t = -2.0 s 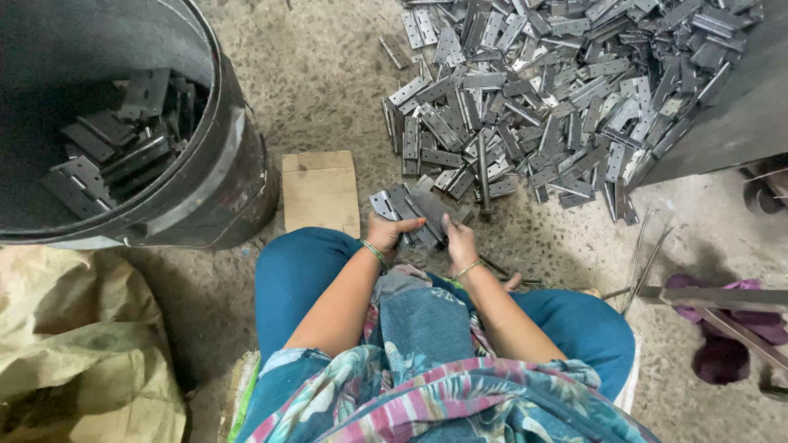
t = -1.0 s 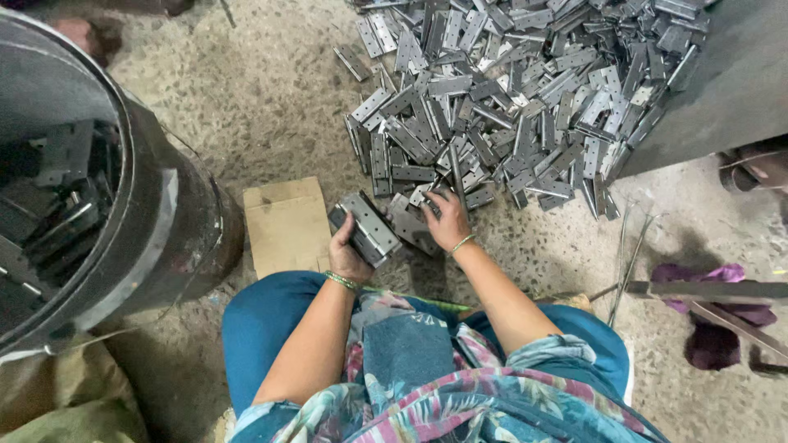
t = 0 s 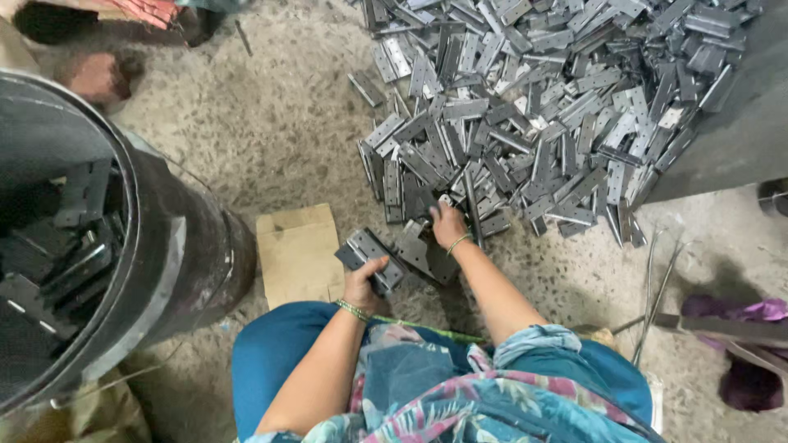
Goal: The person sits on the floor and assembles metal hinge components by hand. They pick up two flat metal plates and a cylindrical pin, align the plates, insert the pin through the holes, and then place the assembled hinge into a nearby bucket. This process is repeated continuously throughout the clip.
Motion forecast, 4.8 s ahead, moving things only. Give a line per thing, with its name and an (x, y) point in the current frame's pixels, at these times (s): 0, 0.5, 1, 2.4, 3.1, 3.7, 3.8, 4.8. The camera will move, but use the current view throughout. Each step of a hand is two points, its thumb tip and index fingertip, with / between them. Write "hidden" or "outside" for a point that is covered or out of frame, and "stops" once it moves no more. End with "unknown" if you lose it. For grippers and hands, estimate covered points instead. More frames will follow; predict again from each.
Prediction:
stack of metal hinges: (369, 260) (363, 280) (363, 277) (377, 274) (368, 265) stops
metal hinge: (445, 206) (440, 272) (435, 259) (420, 264) (391, 266) hidden hidden hidden
metal hinge: hidden (414, 212) (414, 212) (414, 212) (414, 212) (414, 199) (413, 192) (442, 214)
left hand: (381, 260)/(378, 254) (377, 273)/(371, 268) (375, 272)/(371, 265) (399, 280)/(390, 265) (352, 265)/(373, 253) (373, 257)/(369, 248) (375, 259)/(370, 249) (373, 253)/(371, 246)
right hand: (432, 206)/(438, 201) (440, 271)/(436, 277) (445, 268)/(439, 267) (434, 263)/(431, 262) (392, 304)/(392, 285) (413, 213)/(423, 199) (395, 207)/(411, 188) (438, 216)/(433, 212)

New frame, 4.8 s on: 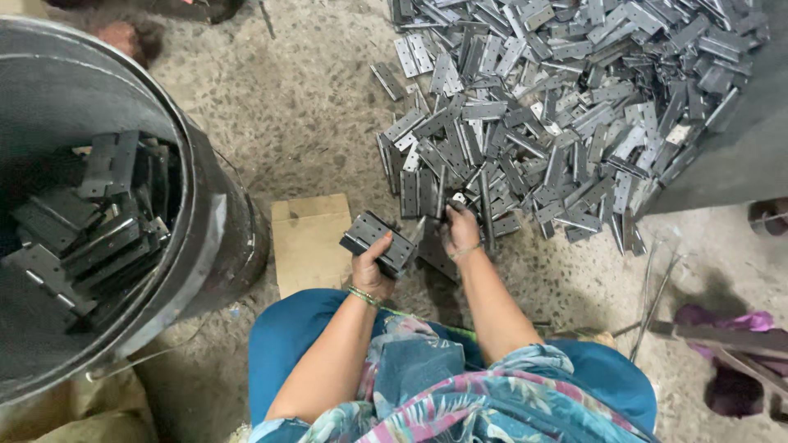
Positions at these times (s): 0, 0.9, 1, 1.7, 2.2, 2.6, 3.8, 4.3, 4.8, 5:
stack of metal hinges: (379, 244) (370, 251) (371, 252) (379, 254) (386, 247) (391, 258) (371, 244) stops
long thick metal bolt: (486, 212) (486, 212) (486, 212) (486, 212) (486, 212) (486, 212) (486, 212) (479, 202) (567, 197) (565, 217)
metal hinge: (451, 203) (457, 233) (464, 229) (450, 255) (429, 248) (423, 248) (381, 252) stops
left hand: (388, 237)/(385, 231) (381, 244)/(377, 238) (382, 244)/(378, 238) (390, 251)/(383, 241) (403, 255)/(395, 241) (414, 268)/(409, 254) (358, 232)/(375, 222) (353, 237)/(375, 227) (377, 243)/(383, 232) (378, 244)/(383, 233)
right hand: (446, 205)/(442, 200) (461, 249)/(454, 245) (458, 251)/(455, 245) (453, 262)/(455, 257) (448, 262)/(449, 249) (449, 254)/(441, 255) (460, 234)/(463, 220) (478, 236)/(487, 215) (526, 222)/(551, 209) (502, 191)/(523, 176)

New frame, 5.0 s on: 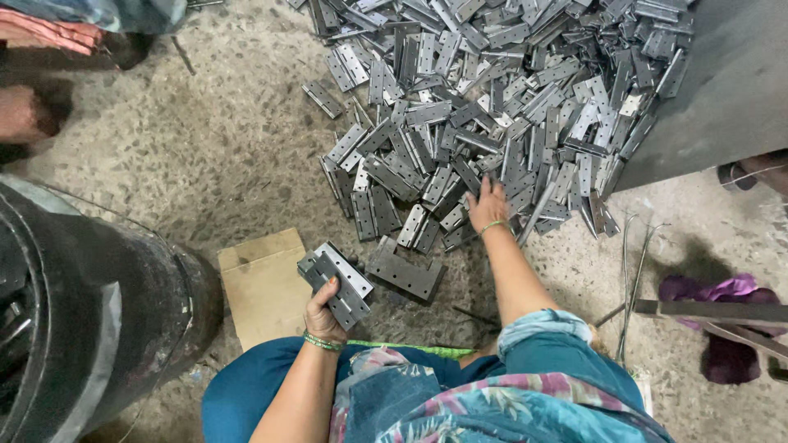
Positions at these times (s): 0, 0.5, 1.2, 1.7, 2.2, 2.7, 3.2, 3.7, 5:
stack of metal hinges: (335, 283) (337, 280) (337, 291) (346, 285) (346, 292) (361, 292) (356, 298) (396, 300) (408, 269)
metal hinge: (467, 176) (472, 188) (416, 278) (421, 265) (373, 339) (405, 294) (356, 314) hidden hidden
left hand: (335, 282)/(341, 267) (338, 281)/(343, 261) (342, 290)/(347, 269) (340, 282)/(345, 268) (352, 287)/(357, 278) (364, 283)/(366, 277) (349, 293)/(367, 282) (414, 305)/(408, 293) (419, 281)/(408, 251)
right hand: (469, 194)/(489, 175) (474, 194)/(475, 192) (428, 280)/(421, 280) (446, 269)/(445, 255) (362, 341)/(356, 310) (436, 271)/(436, 265) (355, 369)/(354, 346) (414, 323)/(411, 302) (508, 232)/(517, 237)

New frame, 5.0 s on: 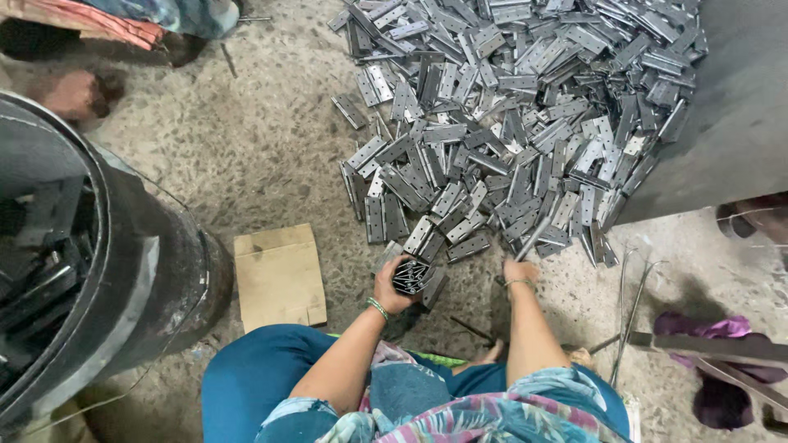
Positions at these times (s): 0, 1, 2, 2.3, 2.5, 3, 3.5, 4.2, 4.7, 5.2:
stack of metal hinges: (410, 277) (418, 278) (417, 273) (418, 274) (407, 269) (350, 242) outside hidden hidden hidden
long thick metal bolt: (528, 246) (465, 294) (443, 268) (447, 259) (495, 241) (484, 246) (511, 272) stops
left hand: (419, 289)/(411, 259) (423, 292)/(415, 261) (421, 291)/(414, 260) (421, 287)/(412, 257) (419, 282)/(407, 254) (349, 255)/(348, 240) outside (165, 205)/(93, 133) (179, 220)/(131, 169) (206, 206)/(148, 152)
right hand: (506, 254)/(514, 261) (451, 311)/(451, 309) (449, 300)/(448, 297) (458, 283)/(466, 286) (503, 262)/(514, 263) (469, 262)/(477, 248) (461, 277)/(466, 259) (468, 285)/(471, 268) (458, 285)/(459, 272) (470, 286)/(471, 275)

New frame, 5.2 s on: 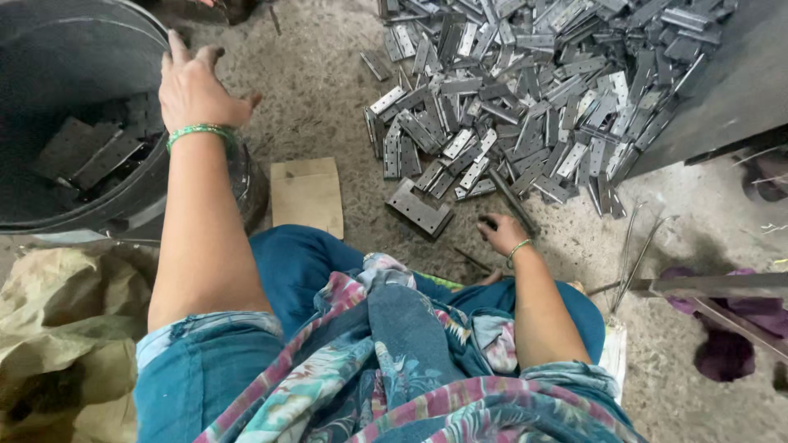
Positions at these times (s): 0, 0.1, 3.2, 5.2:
right hand: (477, 228)/(480, 220) (477, 225)/(481, 218) (477, 195)/(490, 188) (469, 193)/(474, 192)

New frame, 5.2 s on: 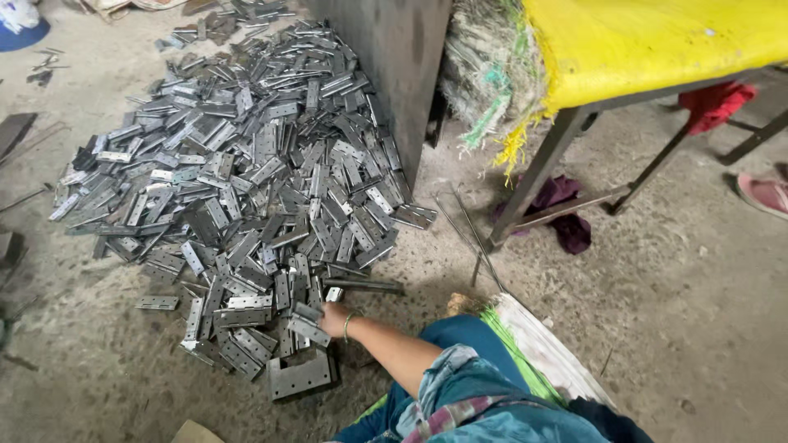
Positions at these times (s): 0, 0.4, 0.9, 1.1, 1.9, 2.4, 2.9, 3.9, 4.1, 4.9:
small stack of metal hinges: (309, 325) (305, 368) (276, 381) (275, 402) outside (237, 442) (257, 429) outside outside (259, 438)
metal hinge: hidden hidden (369, 252) (369, 252) (367, 245) (350, 279) (249, 405) hidden hidden hidden
metal hinge: (412, 217) (412, 217) (412, 217) (412, 217) (412, 217) (412, 217) (412, 217) (407, 227) (404, 231) (410, 235)
right hand: (325, 309)/(329, 302) (312, 362)/(311, 356) (290, 371)/(287, 363) (293, 374)/(291, 364) (362, 266)/(376, 242) (349, 290)/(356, 287) (279, 420)/(287, 413) (411, 245)/(421, 215) (408, 247)/(423, 220) (413, 251)/(429, 232)

